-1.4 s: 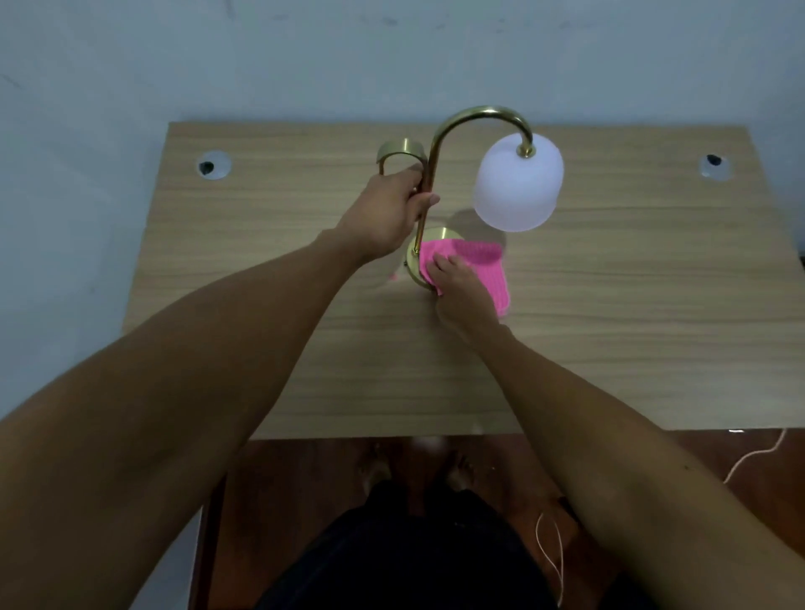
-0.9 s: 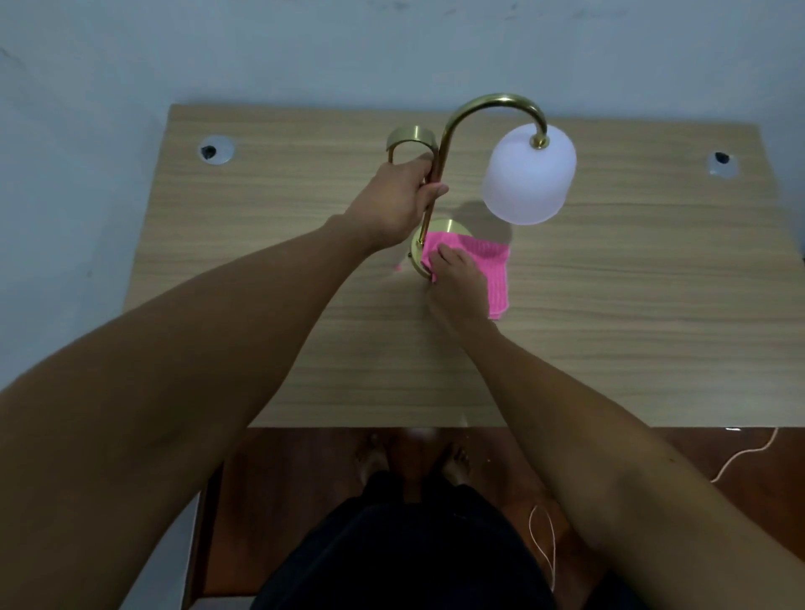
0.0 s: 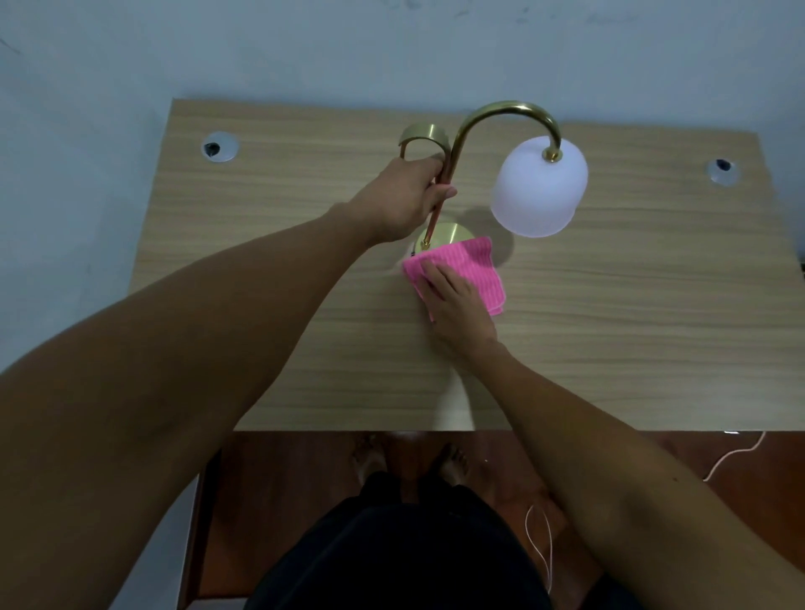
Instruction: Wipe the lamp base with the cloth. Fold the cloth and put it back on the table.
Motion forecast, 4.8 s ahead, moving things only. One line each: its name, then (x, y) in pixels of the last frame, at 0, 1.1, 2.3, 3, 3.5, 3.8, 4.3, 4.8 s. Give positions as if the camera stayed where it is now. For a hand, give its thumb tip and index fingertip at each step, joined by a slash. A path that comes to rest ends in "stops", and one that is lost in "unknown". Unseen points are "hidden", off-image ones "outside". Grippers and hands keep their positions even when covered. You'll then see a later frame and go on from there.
pink cloth: (458, 275) (451, 268) (430, 296) (496, 308) (575, 335) (621, 339) (638, 348) (655, 352)
left hand: (453, 185)/(442, 190) (452, 185)/(441, 186) (452, 192)/(437, 192) (470, 290)/(467, 291) (550, 307)/(552, 305) (591, 308)/(592, 317) (609, 321)/(599, 323) (628, 336)/(617, 332)
right hand: (432, 307)/(420, 272) (423, 293)/(411, 273) (452, 279)/(439, 268) (508, 287)/(496, 272) (615, 303)/(597, 298) (660, 300)/(639, 297) (680, 321)/(664, 318) (699, 331)/(698, 314)

